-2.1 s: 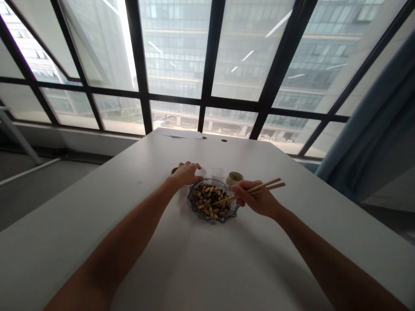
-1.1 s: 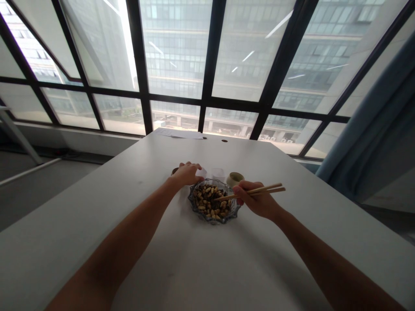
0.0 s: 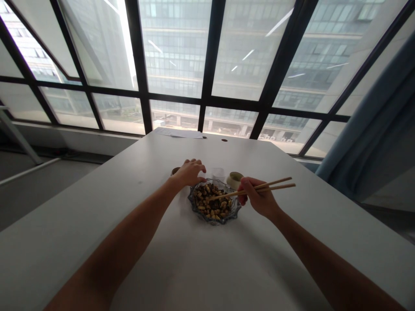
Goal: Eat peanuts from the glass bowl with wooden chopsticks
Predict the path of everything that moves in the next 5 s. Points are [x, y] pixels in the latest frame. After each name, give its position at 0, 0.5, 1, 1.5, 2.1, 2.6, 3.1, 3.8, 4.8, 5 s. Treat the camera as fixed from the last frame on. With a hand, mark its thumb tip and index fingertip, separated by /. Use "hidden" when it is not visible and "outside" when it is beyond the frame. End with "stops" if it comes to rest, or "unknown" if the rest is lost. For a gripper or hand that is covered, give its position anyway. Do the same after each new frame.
pair of wooden chopsticks: [253, 190] [256, 191] [259, 189] [254, 191] [254, 192] [251, 192] [260, 187] [264, 183] [283, 196] [280, 201]
left hand: [205, 180]/[205, 174] [204, 182]/[206, 179] [201, 194]/[210, 179] [202, 192]/[209, 179] [202, 192]/[210, 178] [207, 191]/[210, 178] [206, 195]/[211, 178] [209, 178]/[207, 176] [181, 185]/[182, 170] [182, 188]/[184, 169]
right hand: [242, 179]/[239, 193] [243, 178]/[242, 194] [245, 177]/[244, 193] [237, 181]/[240, 198] [238, 182]/[239, 197] [237, 183]/[238, 196] [246, 176]/[245, 190] [248, 173]/[248, 187] [275, 177]/[262, 187] [271, 188]/[256, 195]

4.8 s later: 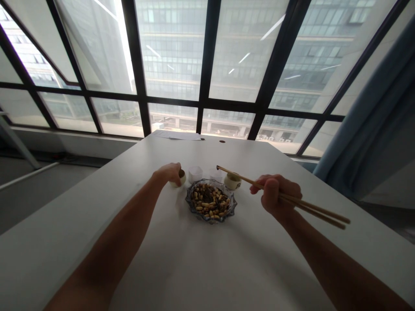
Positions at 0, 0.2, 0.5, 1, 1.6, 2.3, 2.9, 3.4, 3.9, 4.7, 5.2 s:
pair of wooden chopsticks: [276, 194] [273, 199] [275, 188] [280, 173] [283, 173] [267, 178] [257, 189] [259, 209] [257, 203] [259, 199] [254, 198]
left hand: [180, 186]/[180, 171] [180, 189]/[182, 171] [181, 187]/[181, 170] [225, 182]/[223, 167] [236, 194]/[238, 176] [239, 188]/[231, 176] [194, 185]/[196, 182] [193, 195]/[196, 186] stops
right hand: [268, 176]/[256, 186] [263, 186]/[251, 193] [267, 172]/[255, 184] [274, 158]/[267, 172] [273, 161]/[267, 176] [252, 170]/[258, 182] [244, 178]/[244, 192] [244, 197]/[245, 209] [243, 191]/[244, 205] [245, 187]/[245, 202] [236, 190]/[241, 201]

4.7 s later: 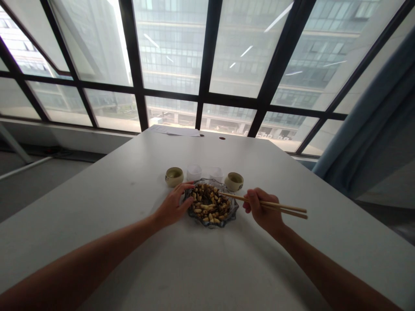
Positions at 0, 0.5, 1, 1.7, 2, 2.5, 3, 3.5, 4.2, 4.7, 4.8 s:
pair of wooden chopsticks: [263, 203] [258, 202] [263, 198] [279, 195] [275, 188] [264, 191] [260, 194] [256, 196] [255, 195] [252, 201] [254, 200]
right hand: [248, 190]/[247, 204] [238, 193]/[243, 204] [242, 189]/[246, 202] [263, 180]/[261, 189] [259, 177]/[260, 189] [256, 176]/[259, 191] [259, 175]/[259, 194] [257, 177]/[257, 194] [249, 182]/[248, 196] [238, 196]/[240, 205] [239, 194]/[242, 204]

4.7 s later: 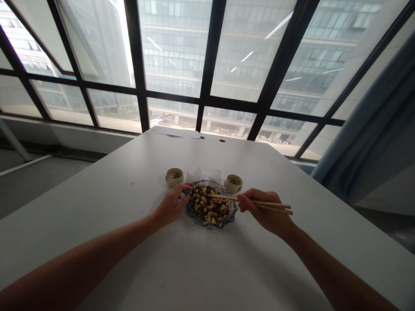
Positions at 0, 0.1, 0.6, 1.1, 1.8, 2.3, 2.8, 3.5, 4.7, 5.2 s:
pair of wooden chopsticks: [250, 202] [253, 201] [258, 189] [252, 201] [256, 187] [261, 192] [257, 183] [257, 181] [237, 178] [252, 196]
left hand: [188, 196]/[192, 191] [188, 196]/[192, 191] [188, 196]/[192, 191] [188, 196]/[192, 191] [185, 189]/[187, 182] [178, 184]/[168, 167] [177, 190]/[173, 173] [180, 182]/[167, 169] [197, 176]/[198, 159] [186, 169]/[188, 169]
right hand: [237, 197]/[239, 206] [238, 196]/[241, 205] [258, 176]/[254, 188] [241, 194]/[242, 207] [259, 175]/[256, 185] [256, 182]/[253, 191] [265, 171]/[258, 181] [264, 171]/[255, 180] [232, 170]/[229, 181] [243, 178]/[243, 198]

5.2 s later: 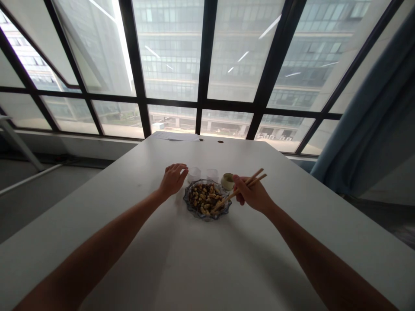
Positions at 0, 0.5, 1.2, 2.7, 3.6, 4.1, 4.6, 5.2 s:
pair of wooden chopsticks: [241, 190] [244, 194] [245, 195] [240, 199] [240, 191] [241, 196] [244, 204] [242, 200]
left hand: [186, 170]/[188, 170] [193, 195]/[190, 197] [191, 194]/[188, 197] [191, 194]/[189, 197] [190, 194]/[189, 196] [182, 184]/[178, 172] [179, 186]/[171, 170] [180, 184]/[171, 171]
right hand: [233, 176]/[235, 193] [245, 178]/[241, 194] [236, 189]/[238, 200] [229, 194]/[234, 206] [243, 178]/[241, 190] [245, 186]/[243, 195] [246, 196]/[238, 202] [246, 191]/[237, 199]

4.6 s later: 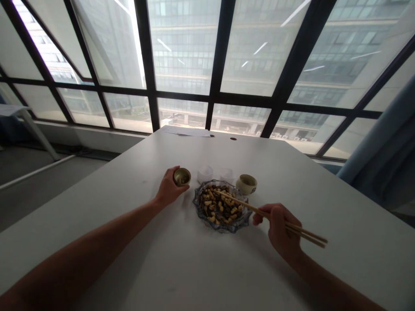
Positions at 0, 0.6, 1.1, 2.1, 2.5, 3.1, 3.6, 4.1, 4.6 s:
pair of wooden chopsticks: [270, 216] [267, 210] [310, 181] [304, 185] [322, 182] [267, 203] [263, 208] [268, 209] [268, 207]
left hand: [187, 185]/[180, 167] [189, 184]/[179, 168] [226, 182]/[220, 162] [251, 197]/[247, 177] [241, 187]/[241, 173] [195, 189]/[199, 184] [198, 192]/[199, 188] [196, 190]/[197, 185] [195, 188]/[195, 184]
right hand: [275, 207]/[261, 212] [273, 199]/[259, 208] [327, 167]/[305, 178] [303, 173]/[291, 185] [343, 161]/[311, 181] [261, 192]/[256, 202] [255, 197]/[252, 209] [254, 207]/[252, 210] [256, 202]/[255, 208]

